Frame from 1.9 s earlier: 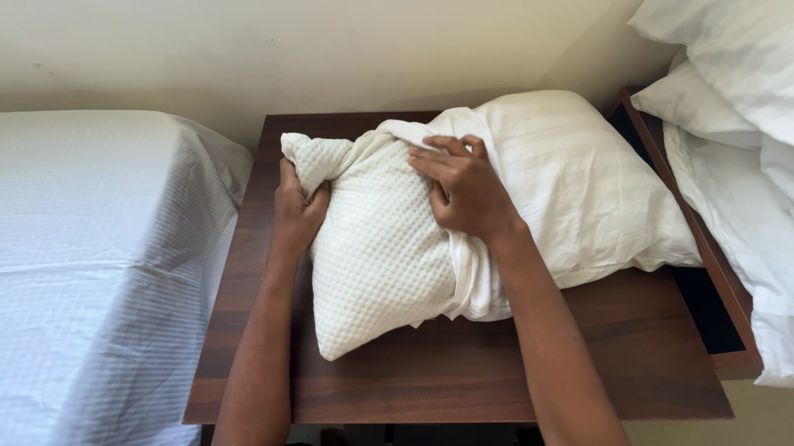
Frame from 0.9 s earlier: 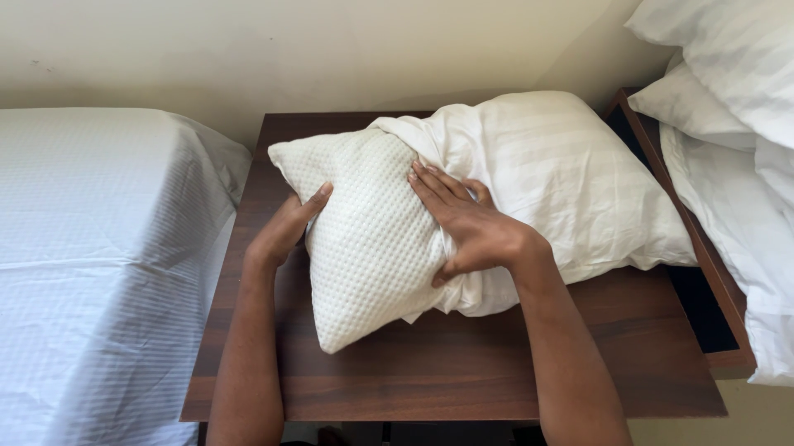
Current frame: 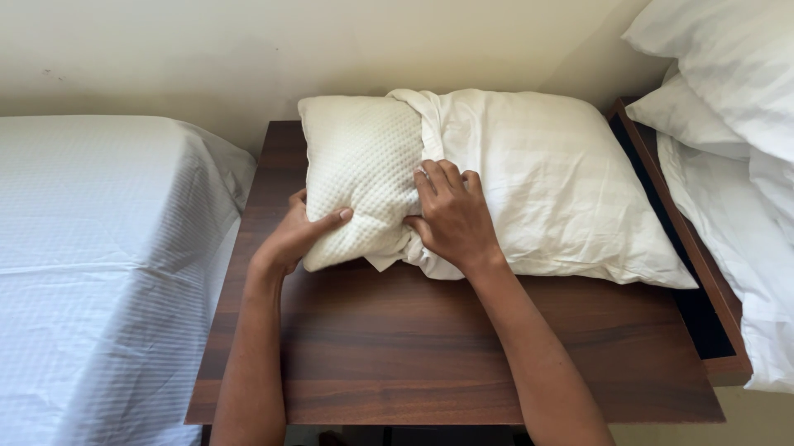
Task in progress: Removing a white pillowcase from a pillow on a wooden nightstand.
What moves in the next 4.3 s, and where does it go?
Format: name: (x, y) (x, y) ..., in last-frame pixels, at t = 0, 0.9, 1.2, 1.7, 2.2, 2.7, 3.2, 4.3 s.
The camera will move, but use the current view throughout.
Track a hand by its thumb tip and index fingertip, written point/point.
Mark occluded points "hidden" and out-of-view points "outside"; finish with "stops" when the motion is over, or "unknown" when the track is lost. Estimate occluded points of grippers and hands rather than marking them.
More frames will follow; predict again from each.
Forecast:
white textured pillow: (362, 173) (363, 149) (363, 147) (363, 150) stops
left hand: (352, 215)/(308, 195) (333, 193)/(297, 162) (330, 189)/(300, 160) (329, 186)/(305, 160) (319, 192)/(298, 171) (318, 213)/(317, 170) (373, 247)/(411, 190) (380, 205)/(397, 182)
right hand: (410, 225)/(420, 174) (410, 219)/(414, 161) (373, 237)/(370, 221) (408, 247)/(416, 253) (418, 248)/(426, 264) (408, 222)/(419, 182) (423, 244)/(415, 173) (434, 219)/(426, 165)

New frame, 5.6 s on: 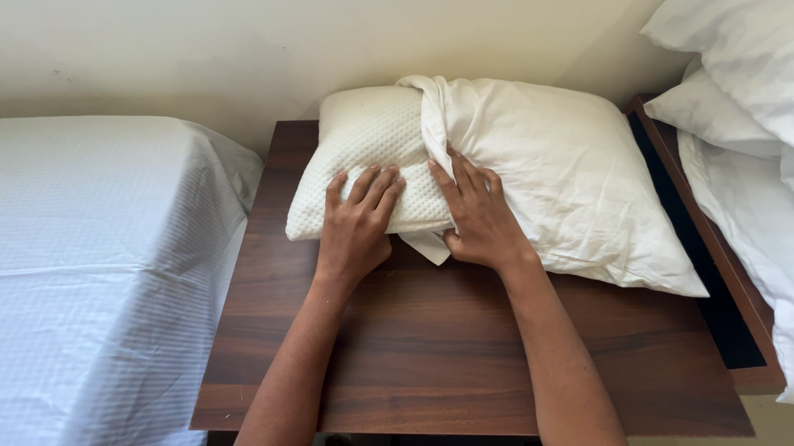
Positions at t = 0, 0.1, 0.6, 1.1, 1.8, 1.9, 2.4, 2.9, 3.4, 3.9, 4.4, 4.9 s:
left hand: (372, 218)/(399, 182) (378, 226)/(400, 181) (408, 212)/(424, 185) (398, 201)/(409, 185) (389, 205)/(405, 189) (395, 209)/(404, 186) (412, 210)/(424, 187) (410, 203)/(412, 197) (400, 204)/(406, 194) (388, 199)/(395, 188) (388, 202)/(395, 188) (414, 218)/(419, 201)
right hand: (455, 230)/(432, 164) (450, 232)/(434, 162) (447, 232)/(430, 166) (473, 209)/(439, 155) (457, 229)/(457, 162) (455, 230)/(456, 160) (439, 235)/(426, 175) (474, 222)/(456, 161) (454, 225)/(460, 223) (487, 232)/(489, 222) (490, 224)/(490, 208) (485, 232)/(466, 204)

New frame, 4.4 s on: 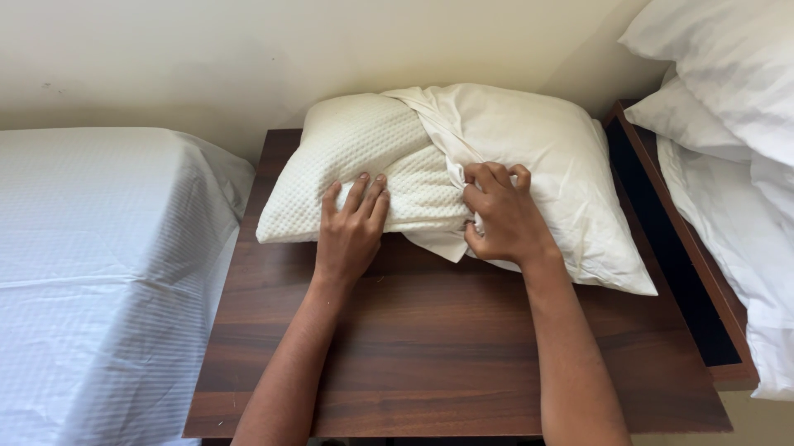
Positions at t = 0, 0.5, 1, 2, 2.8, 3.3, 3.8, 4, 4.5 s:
white textured pillow: (362, 159) (359, 171) (372, 226) (390, 258) (398, 289) (398, 295) (396, 294) (397, 295) (406, 292)
white pillowcase: (541, 181) (537, 187) (559, 200) (570, 205) (576, 216) (575, 215) (572, 214) (573, 215) (583, 214)
left hand: (375, 206)/(382, 192) (400, 221)/(406, 204) (439, 275)/(437, 264) (378, 224)/(371, 195) (388, 197)/(342, 198) (367, 209)/(350, 212) (370, 216)/(355, 210) (370, 216)/(355, 208) (371, 208)/(350, 218)
right hand: (475, 226)/(474, 210) (471, 233)/(452, 207) (443, 199)/(457, 150) (420, 209)/(461, 208) (426, 195)/(389, 177) (429, 199)/(397, 188) (426, 205)/(415, 186) (428, 196)/(418, 180) (464, 161)/(456, 157)

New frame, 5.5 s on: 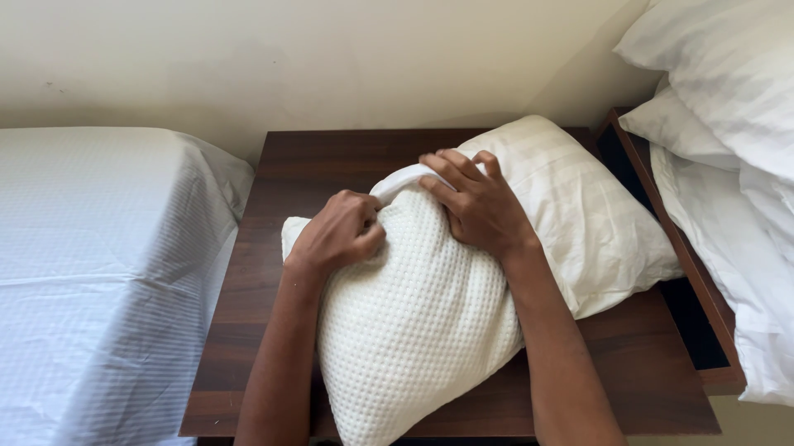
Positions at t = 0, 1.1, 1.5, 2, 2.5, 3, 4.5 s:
white textured pillow: (412, 310) (403, 322) (398, 323) (399, 323) (415, 302) (411, 293) (392, 245)
white pillowcase: (571, 217) (558, 221) (557, 220) (561, 222) (597, 229) (588, 228) (572, 231)
left hand: (375, 230)/(365, 241) (395, 232)/(373, 235) (396, 239)/(370, 229) (396, 244)/(383, 219) (394, 233)/(377, 223) (379, 216)/(358, 217) (383, 284)/(403, 188)
right hand: (446, 191)/(428, 179) (405, 208)/(407, 210) (387, 215)/(379, 211) (406, 219)/(405, 216) (482, 174)/(480, 187) (438, 191)/(441, 178) (414, 220)/(451, 172)

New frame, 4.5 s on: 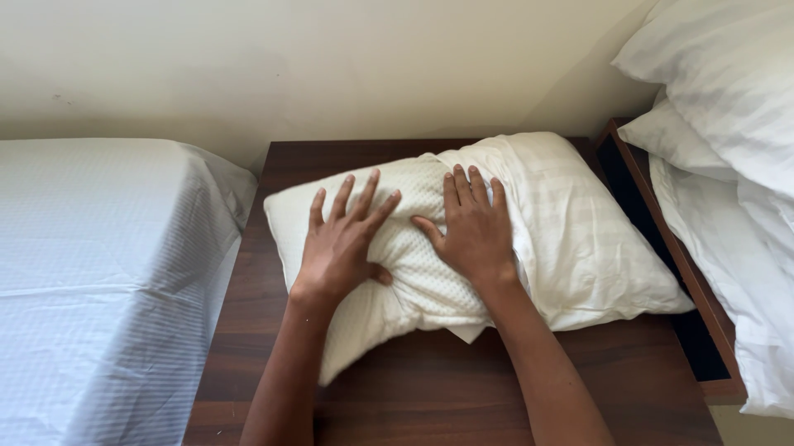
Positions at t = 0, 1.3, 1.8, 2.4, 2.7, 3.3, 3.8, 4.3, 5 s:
white textured pillow: (391, 248) (373, 203) (370, 181) (370, 175) (374, 174) (371, 185) (373, 184) (367, 185) (347, 185)
white pillowcase: (571, 233) (554, 230) (543, 223) (543, 220) (547, 212) (544, 205) (546, 205) (537, 206) (516, 208)
left hand: (383, 287)/(401, 191) (402, 240)/(428, 206) (384, 215)/(402, 195) (382, 203)/(391, 188) (377, 201)/(387, 190) (429, 240)/(453, 204) (430, 229)/(442, 201) (419, 217)/(425, 208) (414, 232)/(420, 203)
right hand: (413, 223)/(449, 174) (452, 199)/(461, 193) (432, 249)/(431, 199) (451, 220)/(457, 167) (478, 233)/(481, 161) (487, 228)/(479, 168) (480, 235)/(476, 171) (478, 231)/(468, 171) (454, 240)/(442, 179)

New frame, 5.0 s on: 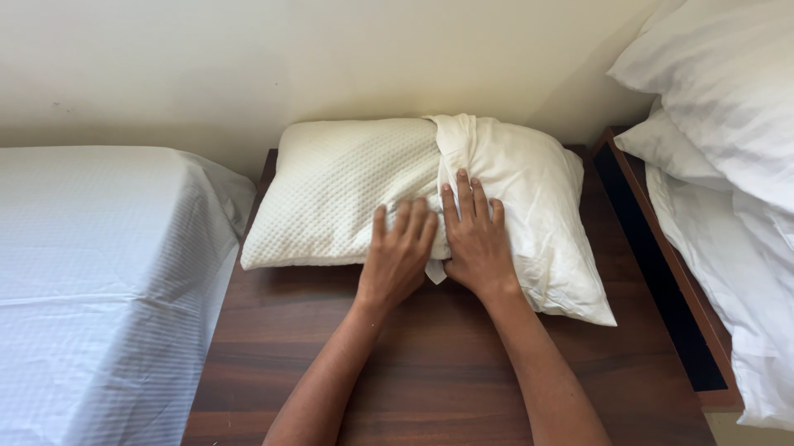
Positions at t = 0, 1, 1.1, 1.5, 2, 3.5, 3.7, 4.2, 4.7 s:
white textured pillow: (351, 191) (351, 188) (352, 187) (352, 189) (360, 190) (365, 192) (365, 192) (370, 193) (383, 217)
white pillowcase: (521, 216) (523, 212) (523, 212) (523, 213) (530, 207) (533, 204) (533, 204) (538, 199) (558, 228)
left hand: (418, 239)/(424, 210) (428, 231)/(432, 221) (427, 230)/(432, 222) (428, 229)/(431, 223) (423, 223)/(428, 220) (468, 243)/(472, 221) (462, 240)/(461, 231) (457, 239)/(455, 239) (488, 274)/(479, 278)
right hand: (458, 247)/(447, 186) (458, 253)/(446, 198) (458, 253)/(447, 198) (469, 249)/(447, 198) (484, 248)/(468, 194) (482, 254)/(480, 188) (488, 257)/(476, 191) (503, 261)/(484, 194) (492, 224)/(508, 224)

